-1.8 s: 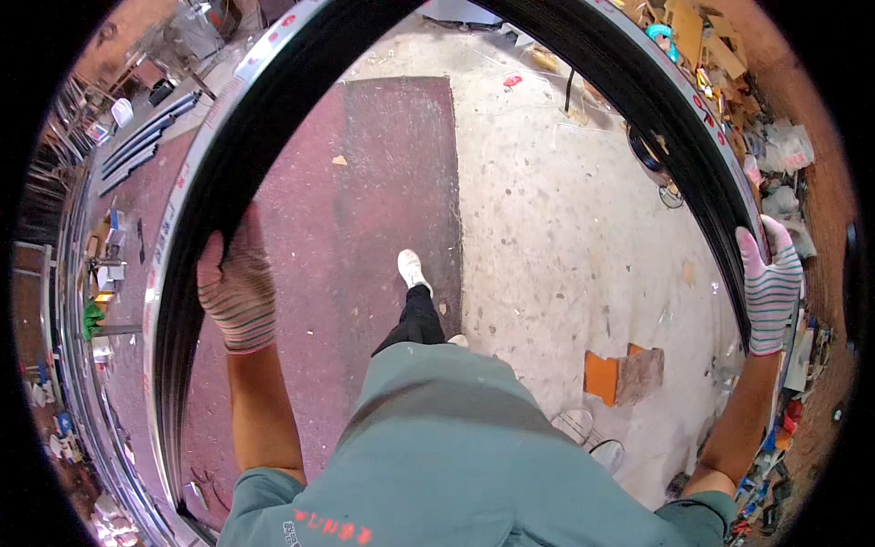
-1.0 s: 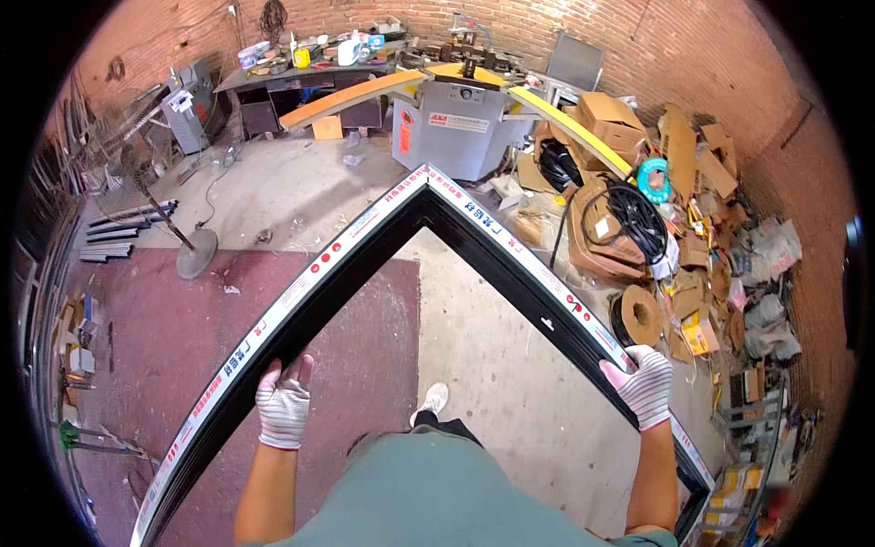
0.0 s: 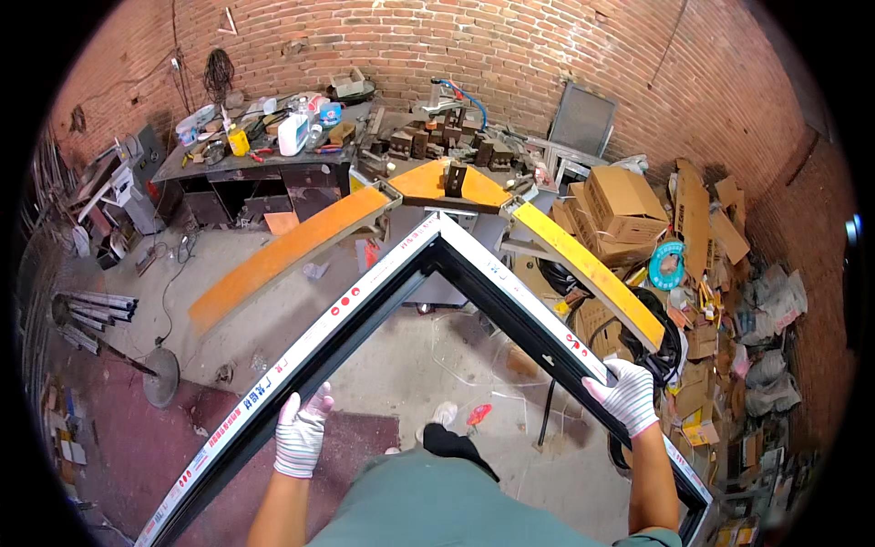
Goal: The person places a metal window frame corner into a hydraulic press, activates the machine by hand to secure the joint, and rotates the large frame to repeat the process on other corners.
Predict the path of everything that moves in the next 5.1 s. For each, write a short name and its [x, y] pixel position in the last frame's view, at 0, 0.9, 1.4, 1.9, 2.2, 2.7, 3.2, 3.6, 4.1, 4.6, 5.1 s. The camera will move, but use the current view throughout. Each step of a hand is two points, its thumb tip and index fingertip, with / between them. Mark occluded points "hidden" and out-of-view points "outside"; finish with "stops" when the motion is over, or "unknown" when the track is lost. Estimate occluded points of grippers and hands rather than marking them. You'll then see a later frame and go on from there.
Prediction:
black metal window frame with white printed film: [439, 238] [455, 128] [455, 141] [450, 161] [451, 159] [450, 160] [455, 154] [451, 155] [453, 162] stops
left hand: [291, 392]/[308, 377] [363, 208]/[369, 226] [373, 206]/[380, 213] [387, 208]/[368, 210] [389, 202]/[369, 205] [378, 203]/[365, 203] [373, 208]/[357, 192] [391, 207]/[381, 183] [322, 269]/[295, 237] [322, 265]/[297, 230] [314, 272]/[289, 236]
right hand: [584, 383]/[601, 372] [552, 202]/[566, 203] [537, 206]/[553, 210] [526, 224]/[541, 230] [522, 221]/[536, 220] [515, 219]/[528, 211] [545, 265]/[569, 243] [552, 266]/[573, 241] [560, 273]/[584, 244] [564, 276]/[583, 244] [555, 270]/[578, 242]

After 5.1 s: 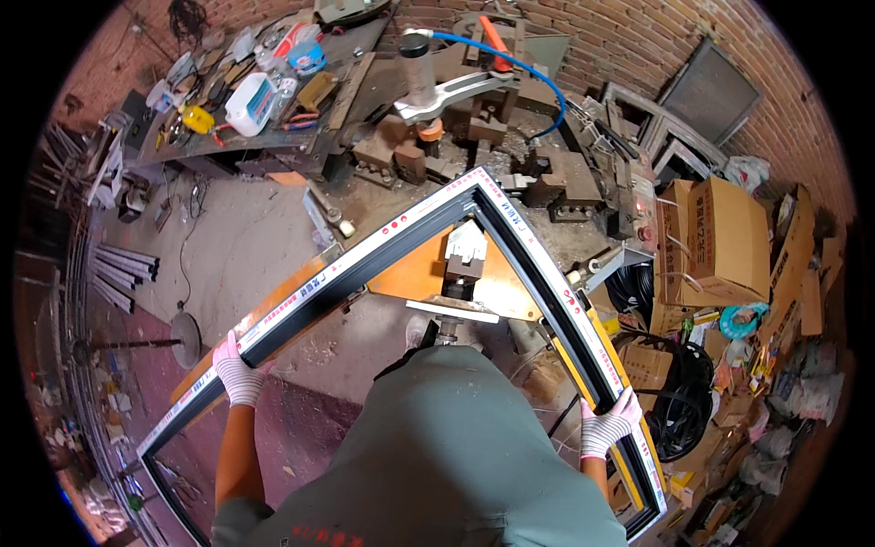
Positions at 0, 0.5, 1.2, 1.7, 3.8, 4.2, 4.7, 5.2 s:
black metal window frame with white printed film: [476, 185] [474, 183] [475, 196] [475, 197] [473, 200] [458, 218] [458, 210] [464, 202]
left hand: [270, 366]/[231, 330] [391, 280]/[370, 235] [439, 230]/[415, 224] [440, 232]/[414, 224] [421, 235]/[404, 210] [426, 239]/[404, 227] stops
right hand: [585, 402]/[633, 386] [549, 321]/[576, 288] [515, 261]/[533, 240] [514, 264]/[533, 244] [518, 271]/[539, 254] [516, 269]/[534, 250] stops

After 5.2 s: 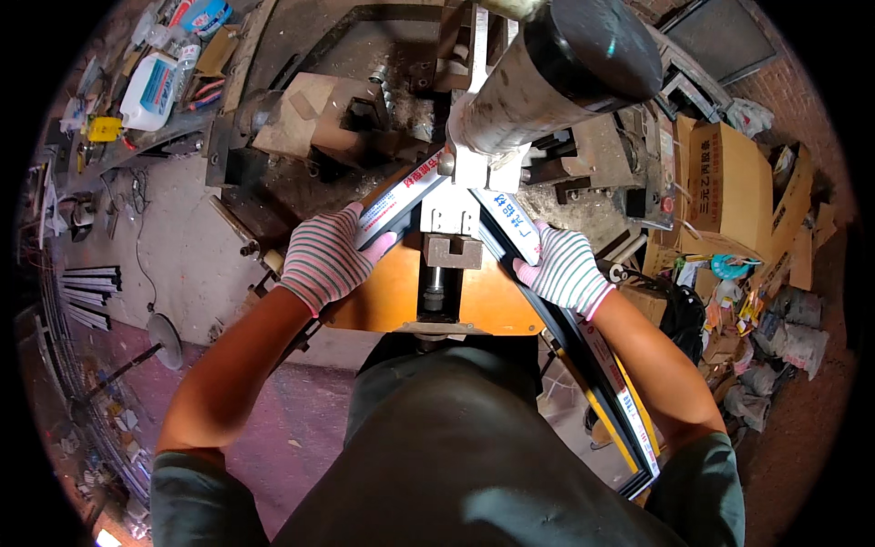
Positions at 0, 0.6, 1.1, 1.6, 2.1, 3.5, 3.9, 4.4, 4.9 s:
black metal window frame with white printed film: [435, 178] [468, 154] [467, 159] [468, 158] [472, 157] [463, 160] [474, 170] [447, 155] [454, 158]
swivel clamp arm with pneumatic cylinder and blue hose: [513, 109] [513, 109] [513, 109] [513, 109] [513, 109] [513, 109] [511, 97] [305, 27] [305, 27]
left hand: [390, 238]/[354, 217] [396, 235]/[364, 209] [401, 235]/[368, 211] [400, 236]/[371, 209] [400, 235]/[373, 214] [403, 223]/[373, 189] [489, 134]/[438, 57] [253, 107]/[233, 94] [332, 279]/[307, 256]

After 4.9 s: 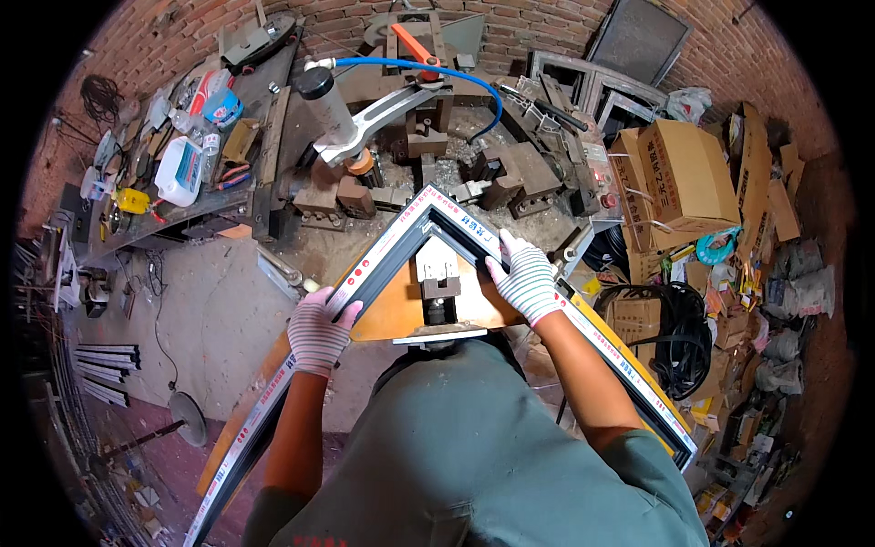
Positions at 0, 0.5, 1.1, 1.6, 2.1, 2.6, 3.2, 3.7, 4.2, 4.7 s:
black metal window frame with white printed film: [429, 202] [426, 201] [432, 185] [428, 180] [431, 236] [424, 281] [377, 352] [358, 386] [550, 370] [648, 344]
left hand: [353, 307]/[332, 291] [357, 306]/[328, 304] [348, 316]/[316, 310] [337, 333]/[303, 327] [343, 382]/[302, 373] [351, 426]/[310, 427] [292, 455]/[257, 448] [254, 464]/[235, 470] [373, 400]/[357, 365] [347, 403]/[320, 389]
right hand: [489, 262]/[502, 237] [526, 291]/[537, 264] [579, 332]/[603, 325] [595, 349]/[621, 328] [589, 379]/[607, 362] [595, 389]/[613, 379] [511, 403]/[530, 383] [405, 409]/[415, 384] [379, 407]/[385, 385] [681, 432]/[704, 431]

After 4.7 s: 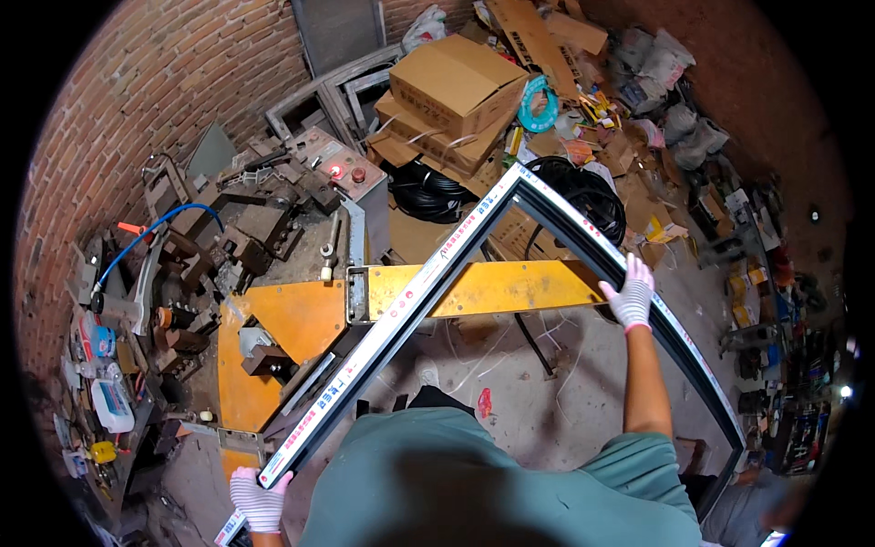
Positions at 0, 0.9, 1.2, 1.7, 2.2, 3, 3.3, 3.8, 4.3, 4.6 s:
black metal window frame with white printed film: [458, 246] [284, 241] [214, 285] [219, 299] [227, 300] [224, 305] [225, 305] [241, 303] [232, 302] [227, 317]
left hand: [291, 479]/[261, 479] outside outside outside [278, 546]/outside [262, 539]/[250, 543] outside outside outside outside
right hand: [608, 275]/[629, 253] [493, 248]/[509, 229] [404, 284]/[420, 252] [370, 292]/[385, 262] [364, 298]/[379, 272] [357, 306]/[364, 276] [489, 305]/[495, 268] [515, 299]/[518, 266] [530, 283]/[530, 253] [529, 278]/[528, 247]

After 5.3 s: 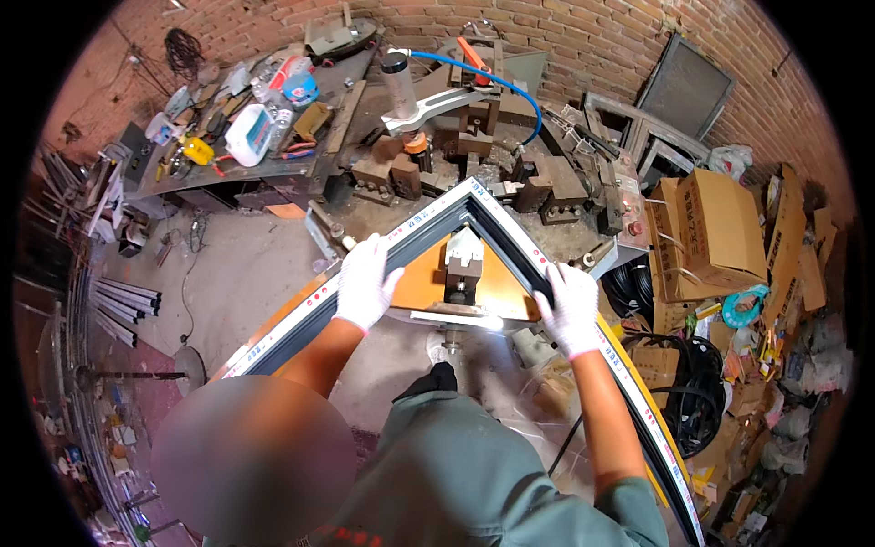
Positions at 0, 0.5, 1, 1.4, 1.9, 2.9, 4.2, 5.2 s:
black metal window frame with white printed film: [470, 194] [476, 205] [474, 206] [472, 207] [470, 207] [470, 204] [461, 223] [477, 204]
swivel clamp arm with pneumatic cylinder and blue hose: [403, 100] [403, 100] [403, 100] [403, 100] [403, 100] [467, 123] [487, 131] [487, 131]
left hand: [398, 274]/[386, 239] [448, 238]/[419, 234] [449, 234]/[421, 232] [445, 238]/[418, 235] [444, 238]/[416, 234] [480, 151]/[468, 132] [424, 254]/[402, 244] [429, 250]/[406, 238]
right hand: [542, 298]/[554, 267] [503, 258]/[530, 254] [502, 255]/[528, 254] [501, 256]/[526, 253] [500, 255]/[522, 250] [499, 247]/[519, 241] [520, 282]/[541, 266] [517, 270]/[538, 262]

